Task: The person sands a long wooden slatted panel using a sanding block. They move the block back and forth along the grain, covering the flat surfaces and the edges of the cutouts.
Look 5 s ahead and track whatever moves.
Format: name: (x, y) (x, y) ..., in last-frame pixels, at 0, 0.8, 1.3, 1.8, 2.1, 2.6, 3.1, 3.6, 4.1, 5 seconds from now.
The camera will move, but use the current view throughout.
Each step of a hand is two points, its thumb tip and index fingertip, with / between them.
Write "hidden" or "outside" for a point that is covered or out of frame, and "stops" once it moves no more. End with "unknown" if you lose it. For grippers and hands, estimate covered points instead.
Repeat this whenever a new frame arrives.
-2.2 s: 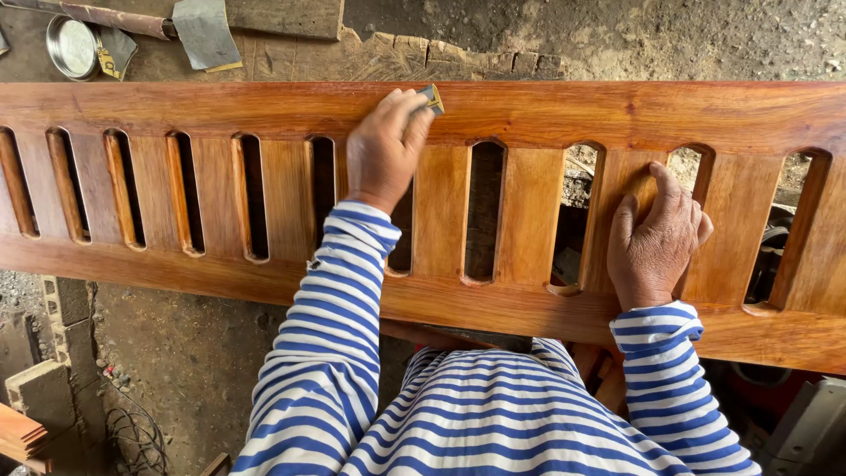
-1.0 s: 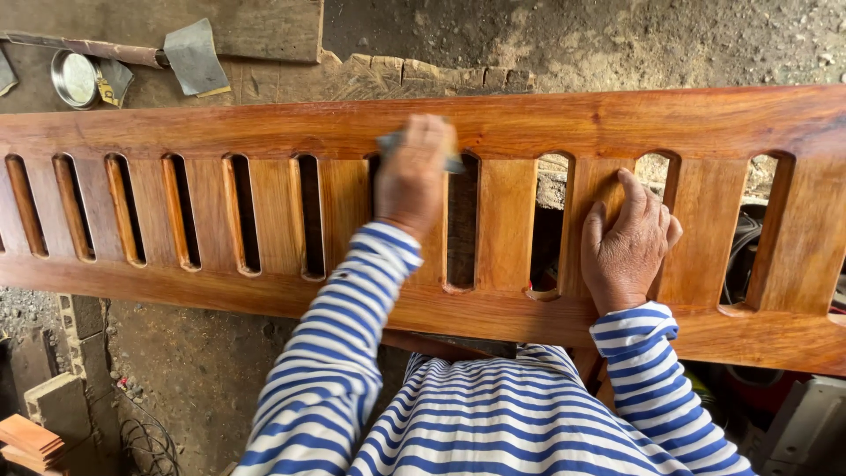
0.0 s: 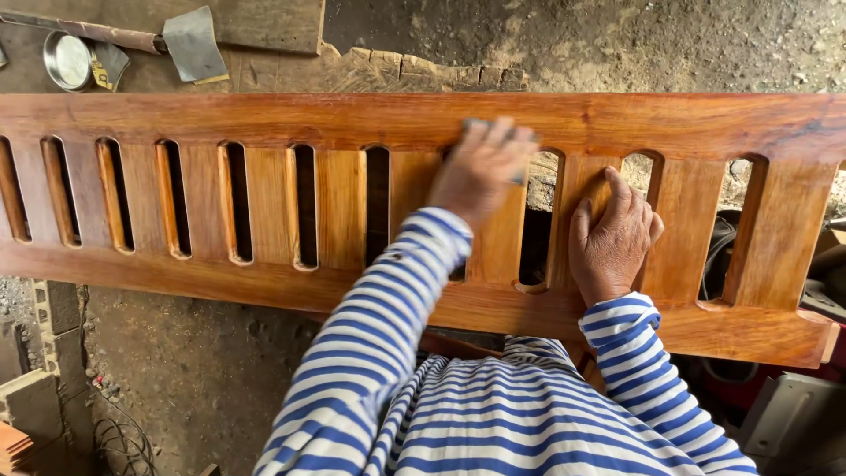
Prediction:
folded gray sandpaper pad: (496, 148) (599, 139) (562, 131) (602, 125) (577, 133) (815, 115) (678, 122) (717, 109) (373, 109) (340, 98)
left hand: (512, 161)/(532, 147) (603, 161)/(644, 143) (591, 155)/(609, 129) (608, 162)/(649, 140) (575, 156)/(620, 142) (809, 147)/outside (692, 152)/(724, 133) (699, 129)/(762, 118) (396, 133)/(404, 112) (353, 128)/(368, 97)
right hand: (585, 204)/(610, 172) (621, 200)/(646, 171) (618, 190)/(618, 170) (632, 188)/(623, 174) (582, 195)/(626, 169) (595, 199)/(646, 164) (581, 195)/(619, 171) (588, 201)/(631, 172) (547, 229)/(630, 206) (553, 248)/(603, 252)

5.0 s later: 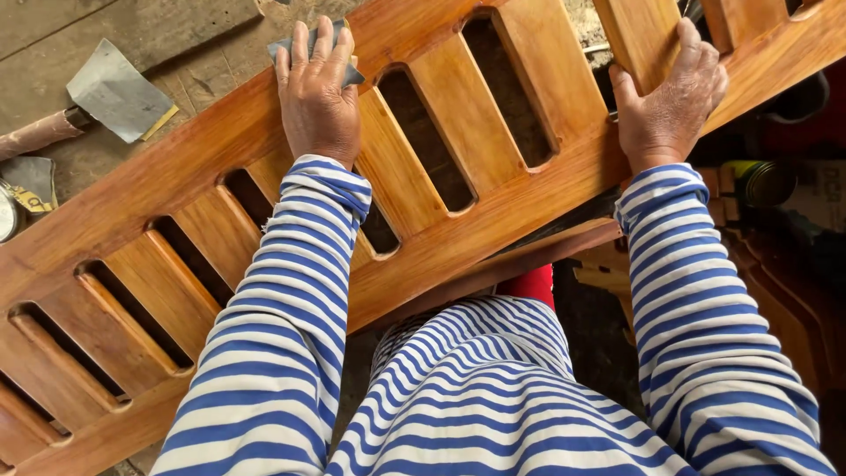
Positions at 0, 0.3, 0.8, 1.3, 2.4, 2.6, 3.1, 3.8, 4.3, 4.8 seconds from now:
folded gray sandpaper pad: (316, 56) (315, 57) (319, 56) (312, 60) (359, 49) outside (291, 99) (398, 22) outside outside
left hand: (344, 86)/(348, 31) (345, 83)/(347, 32) (343, 59)/(357, 28) (326, 80)/(343, 27) (374, 81)/(402, 45) (454, 26)/outside (312, 131)/(332, 95) (417, 52)/(440, 22) outside (452, 12)/outside
right hand: (619, 66)/(682, 24) (617, 66)/(682, 28) (615, 67)/(683, 35) (614, 81)/(685, 45) (521, 145)/(563, 102) (523, 146)/(565, 102) (526, 145)/(566, 104) stops

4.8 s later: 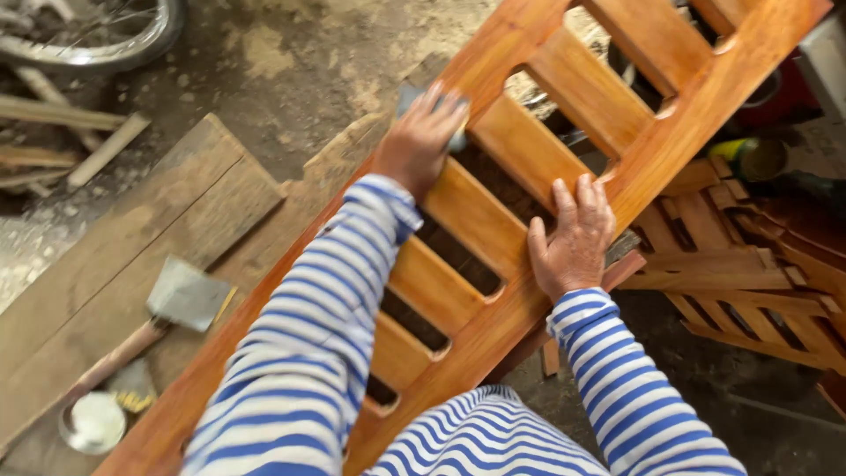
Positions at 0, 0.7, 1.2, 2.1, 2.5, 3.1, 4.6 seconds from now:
folded gray sandpaper pad: (431, 114) (440, 127) (264, 334) (296, 320) (391, 202) (261, 316) (399, 193)
left hand: (435, 139)/(466, 106) (445, 141)/(472, 116) (282, 352)/(284, 316) (317, 332)/(324, 301) (416, 217)/(420, 187) (280, 324)/(288, 295) (409, 206)/(427, 180)
right hand: (534, 221)/(558, 184) (541, 218)/(565, 181) (542, 220)/(566, 184) (545, 215)/(569, 180) (542, 214)/(570, 177) (547, 215)/(570, 182) (550, 215)/(573, 179)

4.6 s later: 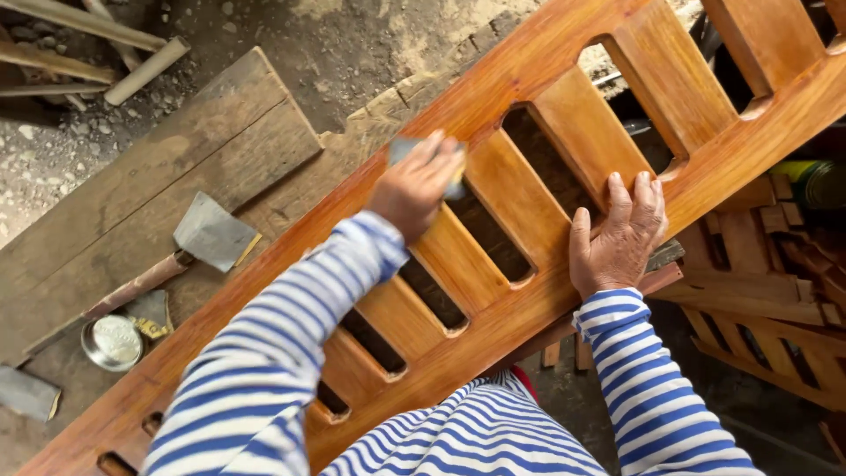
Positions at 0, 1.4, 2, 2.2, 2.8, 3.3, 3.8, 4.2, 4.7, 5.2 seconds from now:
folded gray sandpaper pad: (427, 165) (482, 108) (229, 330) (340, 226) (386, 176) (132, 401) (270, 386) (302, 364) (472, 204) (382, 191)
left hand: (436, 180)/(459, 155) (492, 121)/(516, 90) (247, 314)/(235, 302) (363, 210)/(366, 200) (407, 181)/(411, 157) (152, 398)/(141, 381) (264, 371)/(270, 368) (278, 357)/(286, 355) (215, 413)/(198, 411) (239, 398)/(190, 408)
right hand: (582, 213)/(615, 178) (585, 212)/(618, 179) (580, 213)/(620, 179) (579, 213)/(619, 180) (586, 211)/(610, 186) (580, 204)/(610, 177) (258, 410)/(268, 374) (306, 378)/(313, 353) (466, 196)/(454, 198) (364, 216)/(359, 202)

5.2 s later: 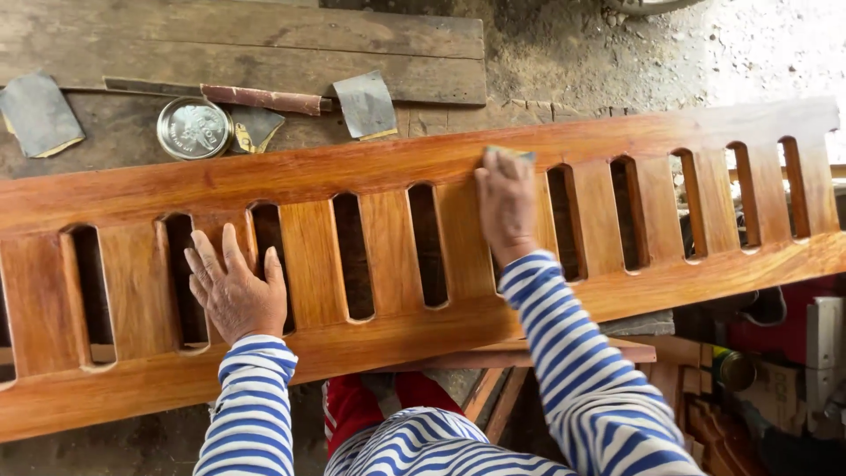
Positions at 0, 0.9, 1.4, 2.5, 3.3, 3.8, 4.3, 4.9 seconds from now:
folded gray sandpaper pad: (509, 160) (592, 149) (537, 164) (562, 127) (547, 145) (385, 159) (342, 160) (590, 136)
left hand: (270, 253)/(226, 229) (272, 254)/(225, 222) (272, 259)/(226, 224) (269, 259)/(223, 223) (272, 267)/(226, 227) stops
right hand: (479, 171)/(485, 158) (589, 156)/(588, 153) (548, 170)/(547, 170) (563, 138)/(551, 116) (531, 157)/(530, 147) (374, 170)/(367, 162) (359, 167)/(356, 151) (572, 140)/(571, 135)

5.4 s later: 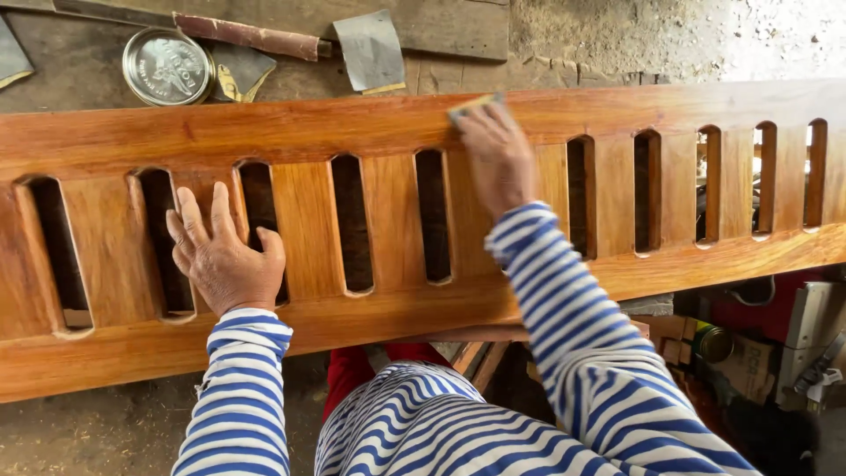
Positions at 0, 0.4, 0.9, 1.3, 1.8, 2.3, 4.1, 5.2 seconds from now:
folded gray sandpaper pad: (477, 111) (584, 117) (628, 121) (543, 117) (380, 131) (328, 126) (499, 118) (463, 118)
left hand: (258, 235)/(217, 187) (260, 237)/(219, 187) (262, 237)/(221, 188) (266, 236)/(220, 187) (265, 241)/(224, 195) (264, 285)/(232, 237) (249, 274)/(228, 235) (252, 270)/(233, 232)
right hand: (470, 131)/(461, 113) (571, 124)/(572, 117) (609, 124)/(608, 120) (523, 125)/(520, 118) (366, 148)/(363, 139) (310, 139)/(314, 129) (489, 133)/(488, 132) (451, 135)/(449, 135)

